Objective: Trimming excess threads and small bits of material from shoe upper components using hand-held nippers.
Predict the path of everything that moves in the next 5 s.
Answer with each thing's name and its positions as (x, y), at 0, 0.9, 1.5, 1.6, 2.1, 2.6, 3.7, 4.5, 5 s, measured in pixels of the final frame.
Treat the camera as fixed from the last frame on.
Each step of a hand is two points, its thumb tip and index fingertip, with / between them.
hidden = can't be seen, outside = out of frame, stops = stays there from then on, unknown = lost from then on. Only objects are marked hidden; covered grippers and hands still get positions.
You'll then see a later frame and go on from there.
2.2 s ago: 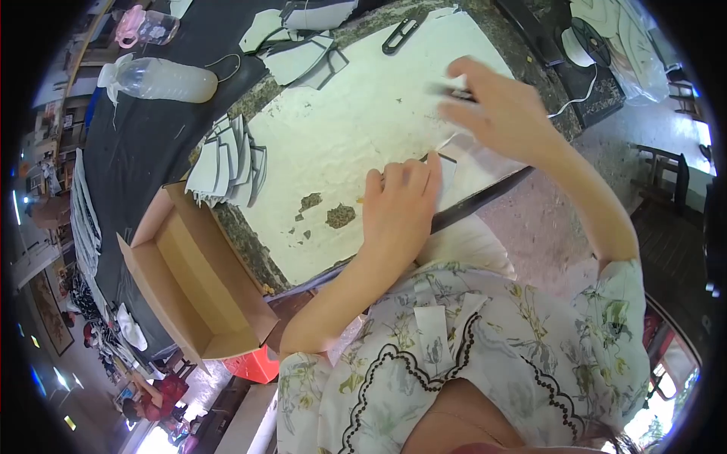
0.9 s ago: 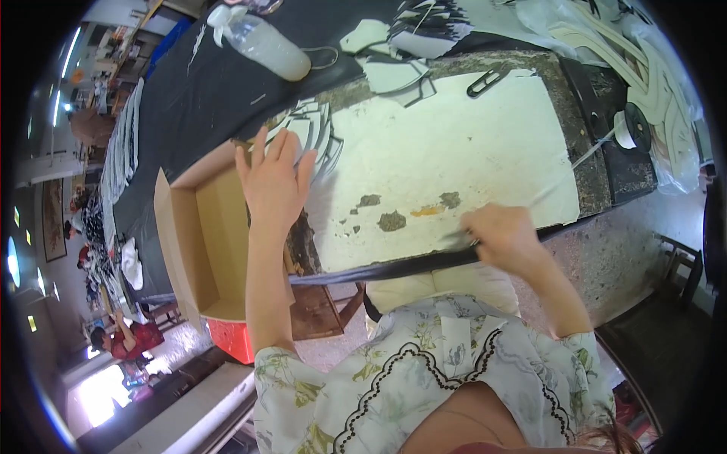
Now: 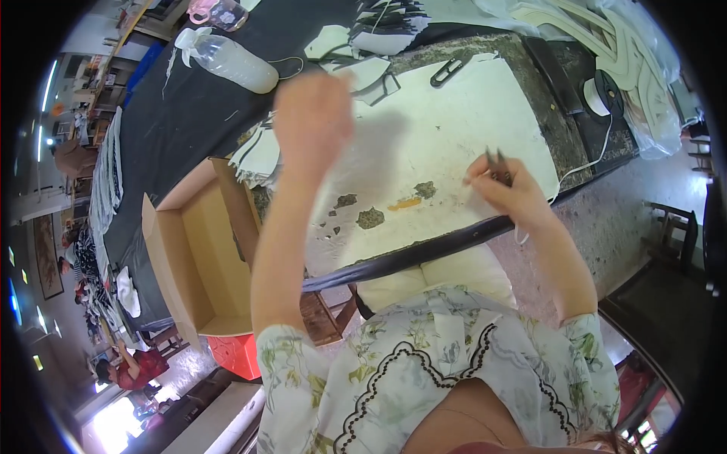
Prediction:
metal thread nippers: (498, 169) (418, 188) (444, 180) (445, 183) (442, 180) (448, 189) (457, 178) (465, 197) (480, 183)
pale shoe panel with dark edging: (363, 75) (431, 224) (440, 215) (441, 217) (440, 218) (445, 219) (465, 213) (457, 215) (453, 232)
left hand: (351, 99)/(351, 98) (421, 240)/(417, 220) (425, 230)/(417, 205) (424, 231)/(417, 205) (424, 232)/(416, 205) (428, 232)/(425, 205) (437, 240)/(453, 197) (440, 236)/(448, 200) (428, 237)/(433, 208)
right hand: (469, 182)/(468, 185) (421, 200)/(429, 196) (449, 190)/(459, 196) (452, 193)/(460, 198) (451, 195)/(458, 199) (457, 198)/(464, 202) (465, 187)/(474, 186) (469, 206)/(482, 202) (482, 191)/(487, 180)

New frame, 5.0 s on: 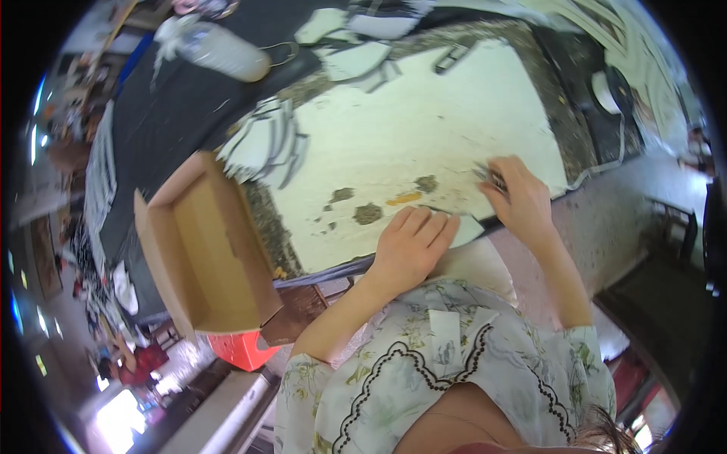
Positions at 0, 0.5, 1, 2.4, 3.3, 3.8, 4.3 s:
metal thread nippers: (492, 178) (413, 274) (513, 153) (452, 172) (467, 163) (459, 159) (481, 180)
pale shoe panel with dark edging: (461, 228) (255, 135) stops
pale shoe panel with dark edging: (354, 61) (354, 61) (432, 157) (451, 210) (479, 200) (486, 204) (469, 200)
thin white tape: (591, 171) (593, 127) (598, 160) (590, 155) stops
left hand: (435, 232)/(443, 202) (360, 82)/(345, 61) (422, 168)/(427, 156) (431, 228)/(429, 210) (450, 219)/(458, 187) (455, 212)/(466, 176) (453, 215)/(454, 190)
right hand: (494, 187)/(500, 176) (423, 272)/(416, 266) (484, 164)/(483, 169) (454, 188)/(463, 191) (475, 171)/(485, 169) (469, 160)/(476, 150) (485, 187)/(498, 179)

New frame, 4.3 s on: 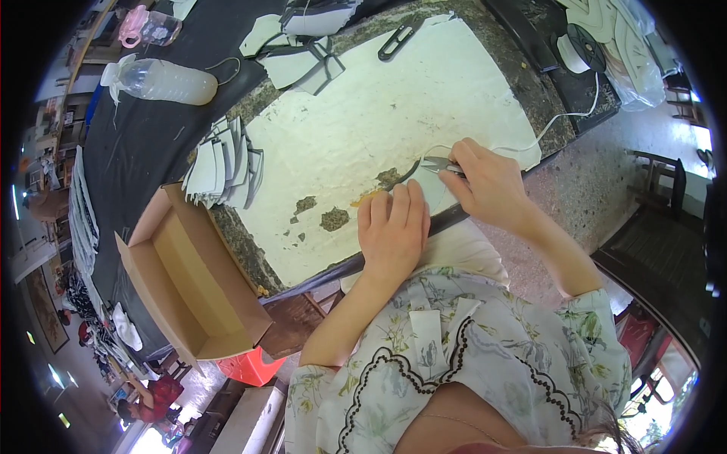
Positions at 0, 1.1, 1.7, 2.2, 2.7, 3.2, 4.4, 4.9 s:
metal thread nippers: (442, 165) (455, 145) (474, 143) (407, 262) (444, 115) (414, 150) (403, 154) (441, 123)
pale shoe panel with dark edging: (433, 188) hidden (308, 172) (189, 180) stops
pale shoe panel with dark edging: (287, 68) (287, 68) (287, 68) (290, 65) (376, 169) (376, 177) stops
bunch of pale shoe panels: (264, 35) (264, 35) (264, 35) (264, 35) (264, 35) (269, 38) (279, 38) (351, 103)
thin white tape: (557, 117) (557, 117) (565, 126) (550, 98) (550, 121) (537, 108) (542, 109) (542, 112)
right hand: (448, 172)/(460, 160) (459, 153)/(468, 140) (470, 150)/(477, 137) (407, 254)/(398, 248) (419, 136)/(424, 140) (402, 155)/(404, 155) (395, 158)/(397, 152) (412, 132)/(407, 132)

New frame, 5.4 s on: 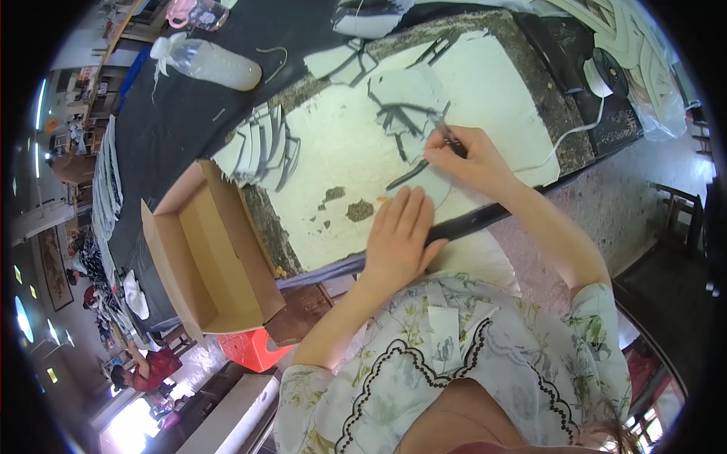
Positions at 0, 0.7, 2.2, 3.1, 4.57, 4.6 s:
metal thread nippers: (450, 137) (402, 175) (423, 162) (437, 171) (469, 179) (469, 177)
pale shoe panel with dark edging: (424, 187) (430, 208) (429, 197) (444, 203) (444, 195) (444, 194)
thin white tape: (561, 140) (532, 118) (547, 123) (554, 126) (559, 132) (559, 132)
left hand: (433, 238)/(429, 204) (428, 238)/(421, 215) (421, 222)/(403, 197) (426, 213)/(424, 183) stops
right hand: (435, 151)/(437, 153) (411, 187)/(422, 189) (428, 175)/(444, 178) (445, 177)/(455, 175) (474, 188)/(485, 178) (474, 187)/(485, 177)

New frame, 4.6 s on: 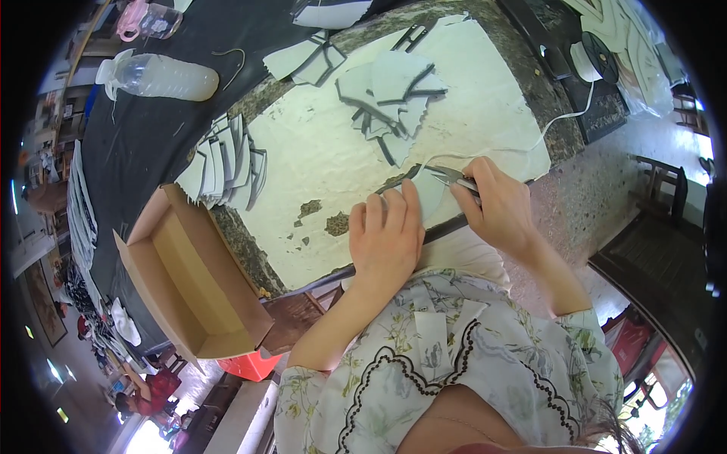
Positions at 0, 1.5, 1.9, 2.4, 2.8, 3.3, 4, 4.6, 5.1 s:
metal thread nippers: (453, 177) (486, 151) (417, 168) (402, 182) (397, 188) (420, 176) (424, 187) (430, 184) (438, 177)
pale shoe panel with dark edging: (426, 194) (194, 177) stops
pale shoe panel with dark edging: hidden (415, 195) (428, 209) (426, 217) (415, 218) (421, 213) (423, 214) (433, 213) (445, 207)
thin white tape: (550, 124) (560, 124) (542, 99) (528, 136) (539, 134) (548, 139) (546, 141) (550, 136) (552, 126)
left hand: (410, 222)/(408, 183) (289, 199)/(274, 173) (417, 248)/(420, 226) (412, 243)/(418, 225) (399, 238)/(395, 219) (402, 228)/(391, 204) (401, 227)/(395, 200) (408, 228)/(410, 197) (415, 231)/(423, 194)
right hand: (460, 188)/(471, 176) (494, 160)/(479, 138) (414, 176)/(405, 169) (404, 192)/(412, 194) (398, 199)/(406, 200) (420, 183)/(436, 184) (436, 194)/(441, 191) (440, 192)/(445, 188) (445, 181)/(457, 176)

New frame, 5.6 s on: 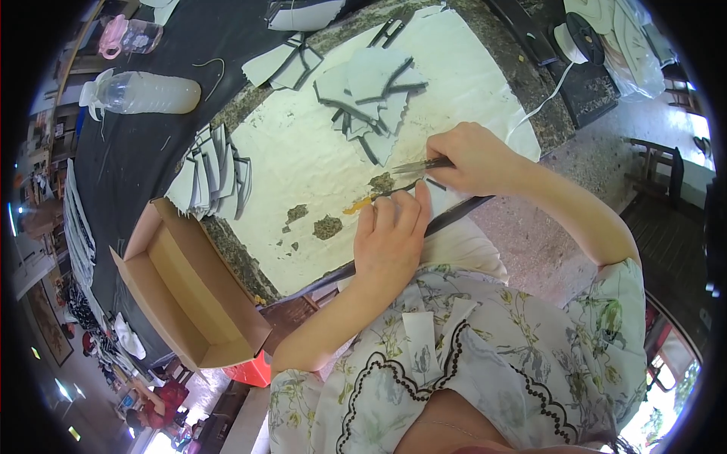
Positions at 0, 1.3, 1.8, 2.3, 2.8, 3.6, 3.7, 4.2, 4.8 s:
metal thread nippers: (424, 166) (473, 162) (411, 240) (435, 220) (413, 144) (367, 185) (367, 184) (391, 170) (390, 181)
pale shoe panel with dark edging: (440, 200) (428, 199) (189, 198) stops
pale shoe panel with dark edging: (266, 66) (266, 66) (266, 66) (269, 66) (403, 199) (396, 220) (397, 220) (403, 211) (415, 214)
thin white tape: (538, 109) (546, 115) (538, 86) (572, 120) (570, 124) (531, 120) (533, 122) (546, 116) (546, 120)
left hand: (405, 224)/(419, 184) (408, 232)/(410, 201) (266, 173)/(246, 152) (239, 73)/(237, 68) (404, 239)/(406, 224) (380, 234)/(370, 219) (381, 232)/(371, 217) (384, 229)/(368, 203) (391, 228)/(390, 195)
right hand: (433, 173)/(441, 164) (448, 170)/(461, 143) (415, 243)/(407, 235) (411, 232)/(408, 233) (402, 160)/(412, 165) (369, 200)/(383, 194) (370, 198)/(384, 191) (397, 181)/(412, 177) (404, 187)/(414, 183)

